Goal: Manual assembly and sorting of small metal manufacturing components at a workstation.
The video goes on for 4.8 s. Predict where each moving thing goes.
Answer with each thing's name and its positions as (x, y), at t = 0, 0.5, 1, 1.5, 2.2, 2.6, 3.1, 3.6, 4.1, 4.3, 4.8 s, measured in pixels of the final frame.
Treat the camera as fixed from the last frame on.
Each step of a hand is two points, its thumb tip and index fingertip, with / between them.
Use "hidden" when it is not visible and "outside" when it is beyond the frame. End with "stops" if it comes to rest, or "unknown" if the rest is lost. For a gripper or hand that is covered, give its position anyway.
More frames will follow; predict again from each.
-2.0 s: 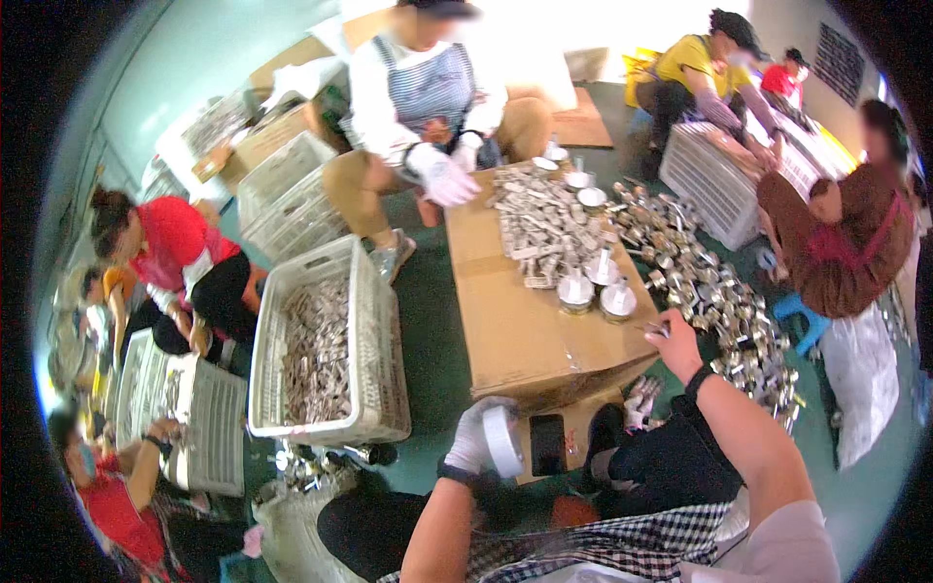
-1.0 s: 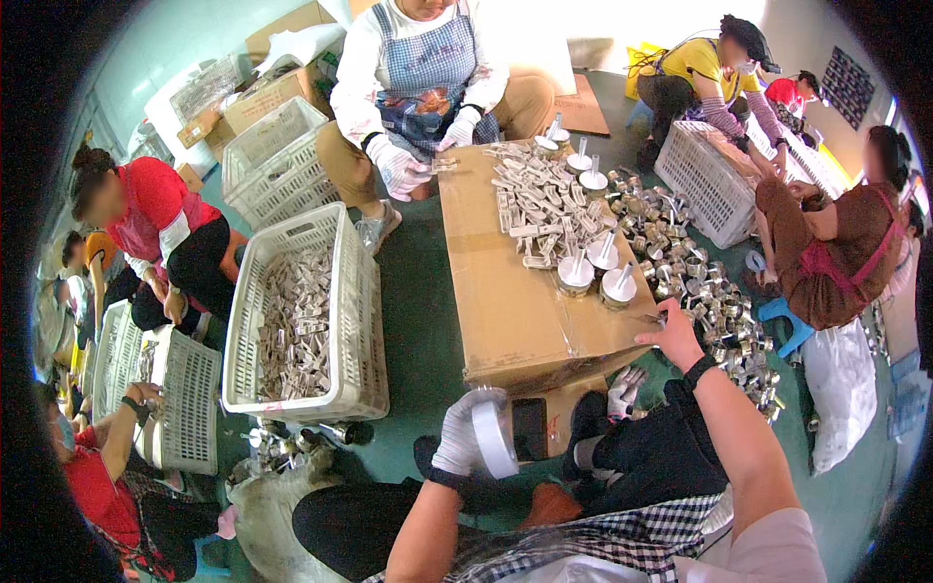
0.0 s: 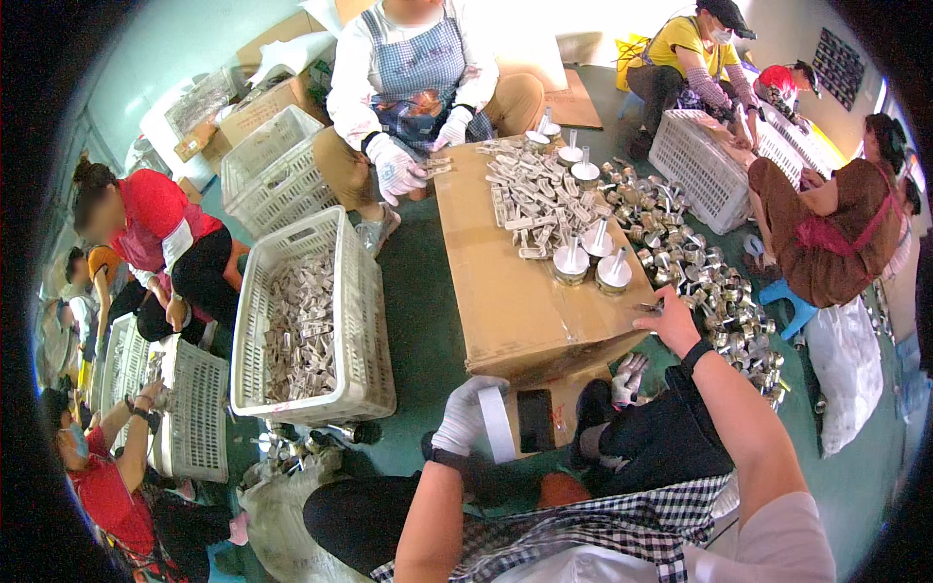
left hand: (497, 398)/(500, 389) (514, 398)/(517, 381) (507, 380)/(513, 380) (509, 378)/(517, 379) (504, 378)/(513, 381) (505, 379)/(515, 382) (519, 396)/(521, 386) (513, 381)/(520, 385) (516, 394)/(518, 389) (509, 405)/(509, 394) (486, 392)/(493, 391)

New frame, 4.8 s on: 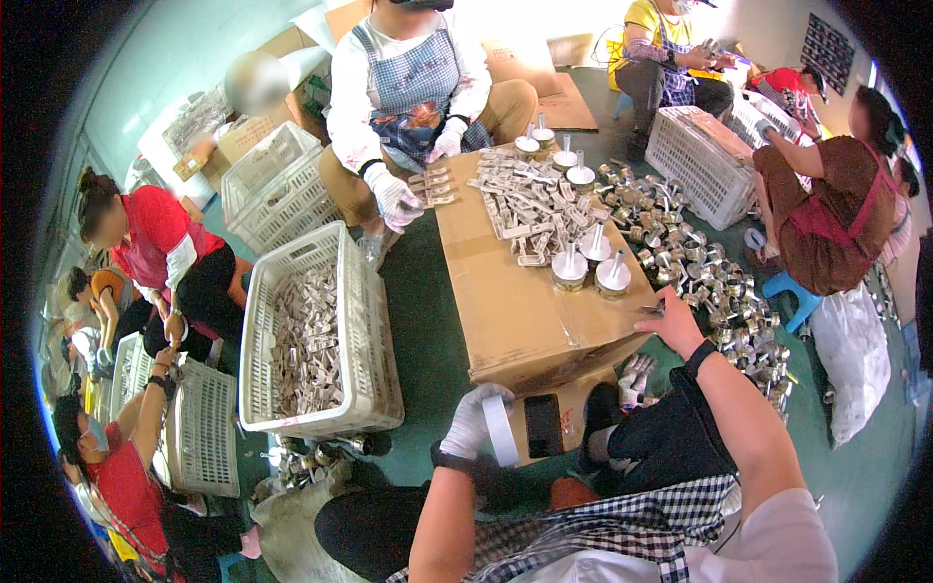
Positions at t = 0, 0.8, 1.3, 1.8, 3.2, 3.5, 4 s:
left hand: (493, 398)/(500, 397) (495, 401)/(500, 398) (504, 410)/(503, 400) (500, 406)/(503, 401) (506, 413)/(504, 400) stops

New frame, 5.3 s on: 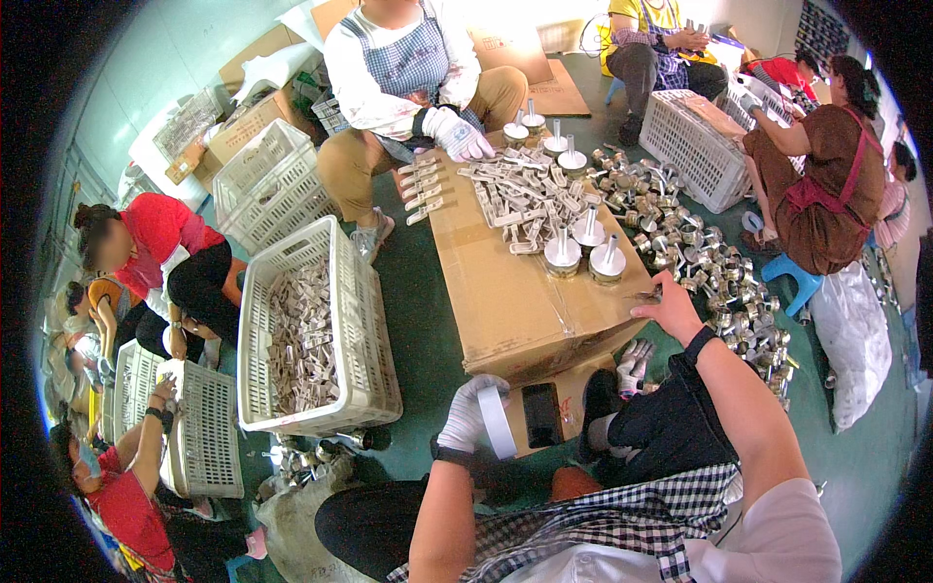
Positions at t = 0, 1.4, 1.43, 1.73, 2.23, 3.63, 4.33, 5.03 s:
left hand: (489, 390)/(495, 387) (489, 389)/(494, 387) (490, 389)/(494, 387) (492, 391)/(497, 389) (507, 406)/(502, 391) (499, 398)/(497, 389) (499, 399)/(497, 388) (506, 407)/(500, 392)

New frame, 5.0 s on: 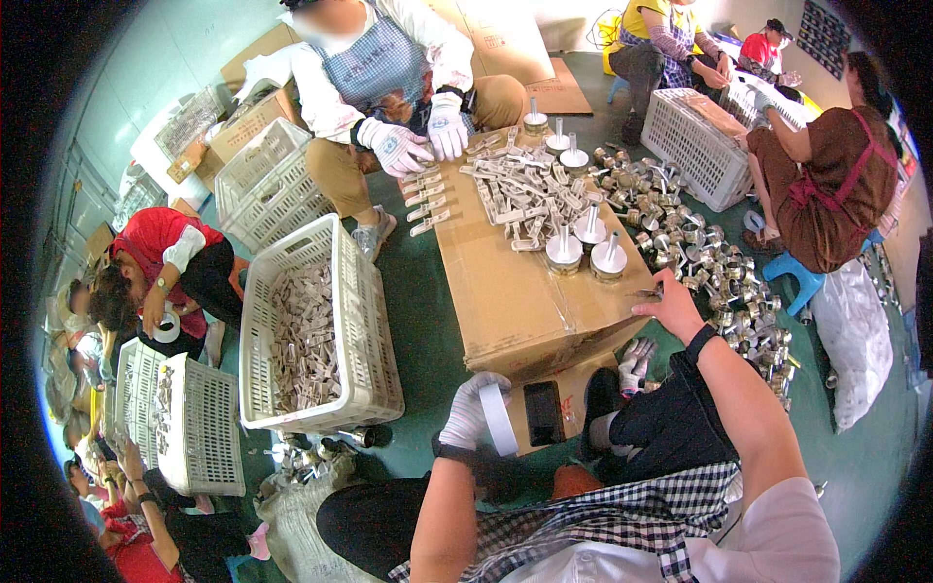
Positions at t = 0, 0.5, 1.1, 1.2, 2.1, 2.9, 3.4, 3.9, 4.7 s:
serrated metal tape cutter: (649, 293) (648, 293) (649, 293) (649, 293) (584, 379) (529, 414) (524, 429) (520, 441) (523, 450)
left hand: (506, 404)/(501, 390) (504, 399)/(502, 390) (496, 392)/(498, 386) (494, 391)/(496, 386) (487, 383)/(495, 381) (487, 385)/(497, 387) (490, 384)/(500, 384) (481, 379)/(492, 379) (486, 388)/(496, 388)
right hand: (639, 314)/(660, 288) (638, 314)/(659, 286) (637, 315)/(659, 286) (637, 314)/(658, 284) (575, 412)/(573, 393) (508, 451)/(521, 426) (513, 455)/(521, 437) (515, 463)/(520, 450) (511, 478)/(518, 459)

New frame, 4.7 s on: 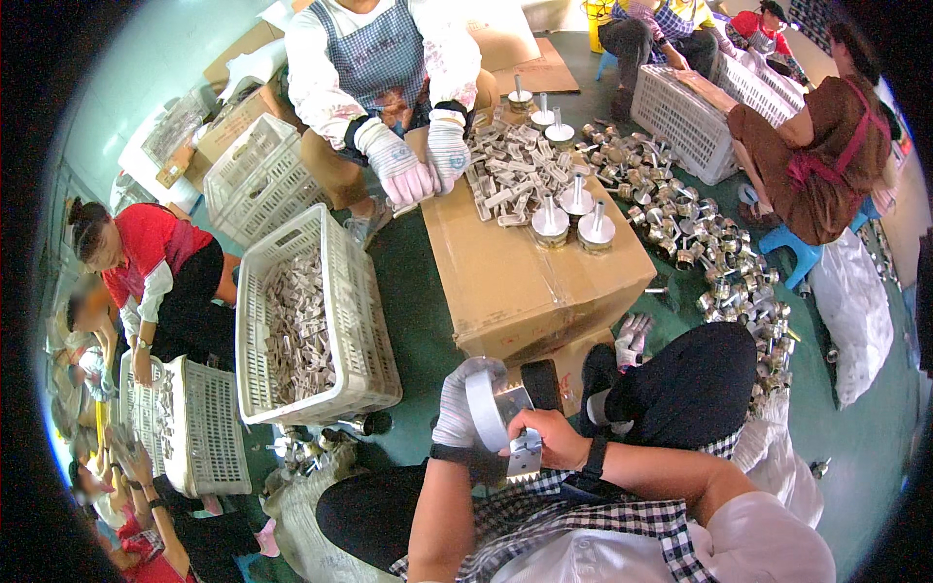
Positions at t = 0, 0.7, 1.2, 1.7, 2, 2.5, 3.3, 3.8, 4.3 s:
left hand: (480, 370)/(490, 368) (483, 373)/(495, 369) (476, 358)/(490, 358) (472, 357)/(485, 355) (469, 352)/(482, 352) (472, 361)/(488, 360) stops

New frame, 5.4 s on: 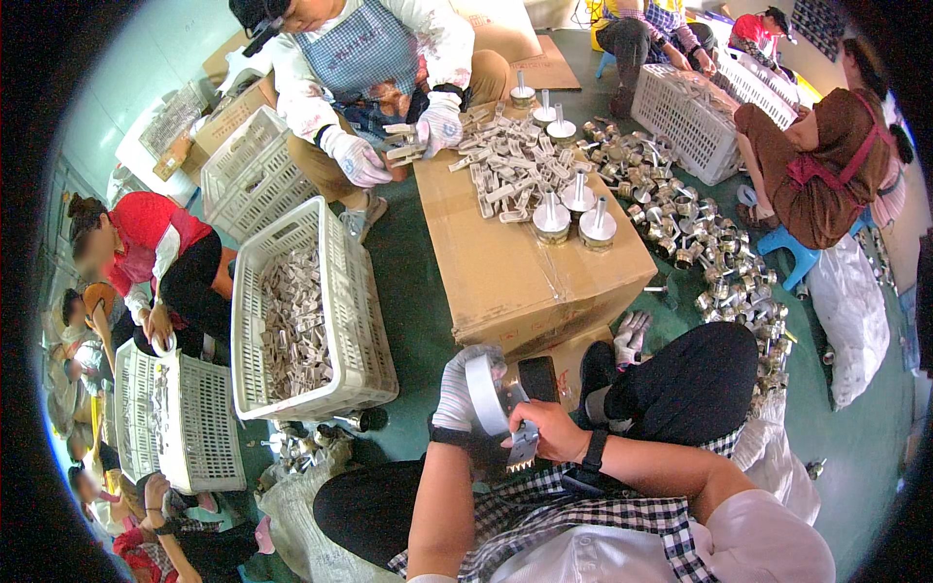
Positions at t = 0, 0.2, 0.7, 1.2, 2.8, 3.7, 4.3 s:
left hand: (480, 353)/(495, 355) (481, 353)/(495, 357) (480, 353)/(495, 356) (484, 354)/(496, 357) (480, 354)/(496, 356) (490, 360)/(495, 355) (501, 371)/(496, 357)

